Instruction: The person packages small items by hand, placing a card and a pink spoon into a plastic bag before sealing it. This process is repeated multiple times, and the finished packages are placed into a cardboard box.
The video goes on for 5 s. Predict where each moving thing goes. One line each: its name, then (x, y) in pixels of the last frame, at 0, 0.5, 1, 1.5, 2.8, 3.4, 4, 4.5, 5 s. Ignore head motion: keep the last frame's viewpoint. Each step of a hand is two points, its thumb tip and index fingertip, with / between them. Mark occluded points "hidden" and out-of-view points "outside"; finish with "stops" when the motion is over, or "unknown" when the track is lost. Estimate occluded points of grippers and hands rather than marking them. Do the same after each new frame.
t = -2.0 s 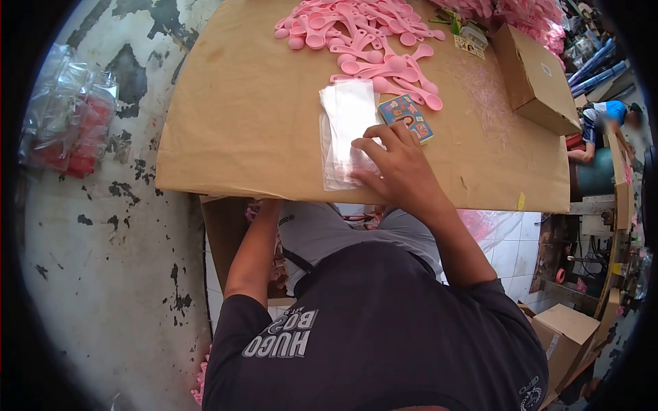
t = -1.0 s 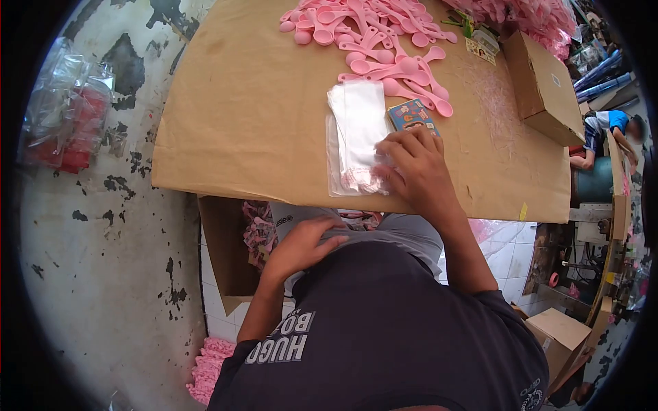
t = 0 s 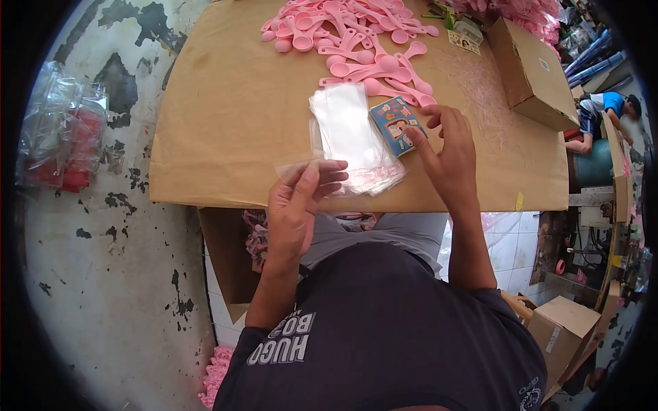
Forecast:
clear plastic bag: (334, 173) (308, 161) (327, 155) (349, 172) (357, 187) (287, 179) (294, 180) (240, 167) (281, 165)
blue illustrated card: (398, 124) (422, 111) (375, 161) (367, 176) (326, 172) (279, 171) (286, 176) (230, 163) (267, 153)
pink plastic spoon: (352, 69) (352, 69) (352, 69) (352, 69) (352, 69) (352, 69) (361, 58) (356, 174) (308, 174)
left hand: (312, 166)/(334, 164) (303, 157)/(309, 139) (331, 148)/(334, 125) (349, 163)/(355, 142) (336, 157)/(323, 101) (256, 145)/(272, 125) (270, 152)/(284, 134) (196, 153)/(207, 128) (236, 137)/(260, 111)
right hand: (405, 133)/(421, 124) (416, 115)/(420, 120) (386, 166)/(382, 162) (386, 179)/(382, 171) (359, 177)/(375, 169) (381, 73)/(374, 63) (366, 61)/(368, 52) (364, 173)/(358, 160) (352, 192)/(344, 171)

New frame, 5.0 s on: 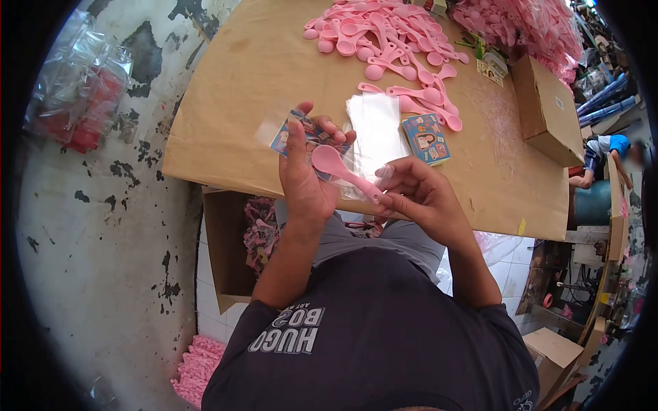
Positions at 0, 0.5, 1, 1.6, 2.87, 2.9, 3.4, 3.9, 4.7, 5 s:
clear plastic bag: (323, 156) (367, 168) (365, 181) (391, 164) (384, 177) (387, 178) (398, 190) (391, 192) (287, 128) (278, 127)
blue illustrated card: (307, 144) (357, 161) (352, 167) (389, 179) (384, 185) (386, 185) (399, 192) (392, 193) (291, 129) (282, 129)
pink plastic spoon: (344, 171) (353, 150) (351, 153) hidden hidden hidden hidden hidden (285, 127) (273, 125)
clear plastic bag: hidden hidden hidden hidden hidden hidden hidden (389, 133) (389, 133) (374, 138)
left hand: (287, 120)/(309, 102) (347, 128)/(368, 115) (342, 125)/(379, 118) (400, 154)/(401, 130) (388, 159)/(390, 150) (388, 160)/(391, 149) (381, 168)/(386, 157) (380, 180)/(377, 163) (276, 151)/(296, 124) (272, 146)/(287, 123)
right hand: (386, 193)/(380, 173) (390, 182)/(407, 159) (393, 173)/(373, 163) (411, 163)/(428, 124) (435, 162)/(430, 152) (427, 165)/(421, 153) (428, 167)/(421, 164) (410, 177)/(413, 166) (386, 175)/(391, 160) (393, 160)/(396, 155)

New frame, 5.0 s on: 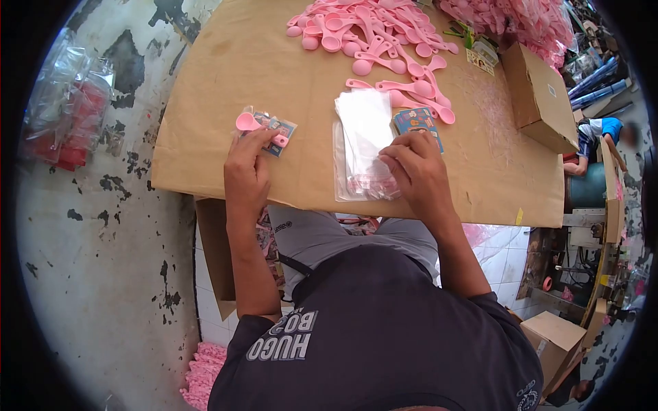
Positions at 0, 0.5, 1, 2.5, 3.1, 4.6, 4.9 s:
clear plastic bag: (368, 142) (383, 147) (381, 159) (391, 165) (353, 171) (390, 183) (405, 179)
blue illustrated card: (417, 125) (417, 125) (423, 129) (401, 158) (389, 177) (392, 171) (384, 161)
left hand: (260, 152)/(274, 127) (366, 152)/(369, 158) (349, 139)/(352, 130) (368, 141)/(368, 129) (349, 143)/(348, 133) (373, 157)/(371, 142) (378, 153)/(377, 137)
right hand: (387, 158)/(389, 153) (388, 176)/(389, 168) (426, 135)/(437, 136) (409, 167)/(403, 162) (401, 180)/(396, 175) (403, 175)/(400, 172) (407, 169)/(409, 168)

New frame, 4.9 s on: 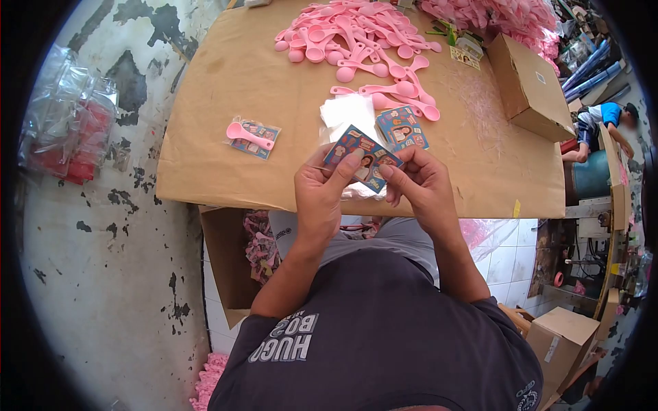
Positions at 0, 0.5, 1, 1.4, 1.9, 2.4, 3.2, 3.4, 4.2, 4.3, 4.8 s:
clear plastic bag: (356, 164) (356, 169) (355, 167) (364, 168) (356, 174) (345, 173) (355, 173) (352, 172) (289, 163) (292, 163) (313, 166)
blue illustrated card: (363, 159) (362, 166) (351, 162) (354, 161) (347, 171) (337, 169) (349, 167) (347, 164) (287, 160) (289, 160) (308, 163)
left hand: (354, 151)/(354, 137) (360, 161)/(360, 148) (352, 161)/(356, 150) (366, 164)/(370, 150) (328, 148)/(312, 109) (314, 145)/(314, 108) (358, 151)/(370, 127) (362, 157)/(373, 135) (274, 140)/(290, 125) (274, 143)/(291, 123) (296, 148)/(318, 125)
right hand: (385, 164)/(388, 164) (385, 166)/(387, 166) (386, 169)/(388, 166) (388, 167)/(387, 163) (373, 175)/(375, 170) (364, 179)/(369, 173) (369, 181)/(378, 163) (363, 180)/(377, 159) (371, 177)/(375, 173) (365, 180)/(364, 177) (363, 191)/(348, 190)

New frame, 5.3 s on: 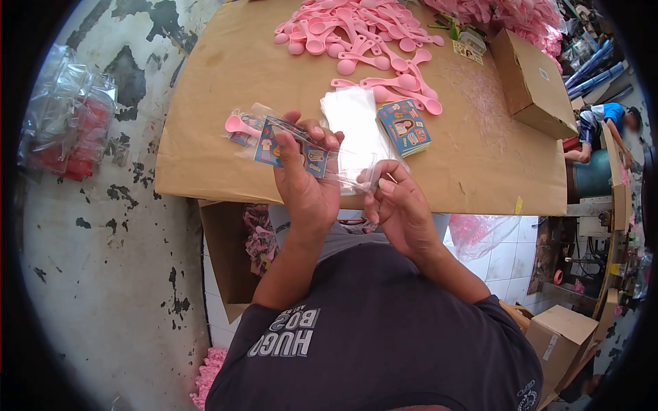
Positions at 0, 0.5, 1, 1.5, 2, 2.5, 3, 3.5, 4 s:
clear plastic bag: (308, 156) (283, 163) (286, 182) (281, 176) (318, 186) (342, 196) (330, 171) (348, 146) (368, 157)
blue illustrated card: (293, 148) (275, 160) (276, 177) (272, 171) (307, 176) (330, 190) (324, 166) (339, 139) (358, 148)
pink plastic spoon: (394, 58) (394, 58) (391, 52) (407, 39) (480, 141) (490, 163) (480, 181) (390, 178) (364, 147)
left hand: (276, 134)/(295, 110) (254, 147)/(274, 125) (261, 164)/(282, 144) (257, 155)/(276, 136) (292, 162)/(310, 140) (314, 173)/(329, 145) (311, 151)/(323, 123) (321, 122)/(338, 104) (345, 125)/(368, 114)
right hand: (382, 178)/(379, 167) (440, 98)/(439, 85) (397, 49)/(384, 48) (416, 46)/(415, 39) (488, 145)/(485, 136) (496, 169)/(497, 163) (490, 186)/(491, 178) (420, 188)/(420, 180) (396, 179)/(402, 164)

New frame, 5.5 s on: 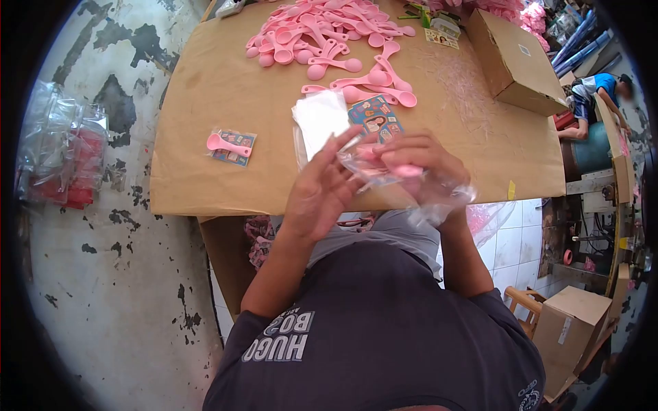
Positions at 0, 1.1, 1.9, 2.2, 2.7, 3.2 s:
clear plastic bag: (403, 179) (378, 174) (352, 186) (359, 183) (371, 192) (362, 196)
blue illustrated card: (378, 164) (376, 190) (351, 193) (358, 186) (372, 195) (362, 197)
left hand: (332, 138)/(366, 131) (387, 183)/(376, 135) (361, 171)/(360, 157) (363, 167)/(366, 154) (350, 176)/(356, 171) (341, 179)/(342, 171)
right hand: (386, 179)/(379, 159) (398, 145)/(398, 128) (453, 136)/(450, 137) (387, 165)/(381, 157) (397, 167)/(391, 167) (376, 170)/(382, 162)

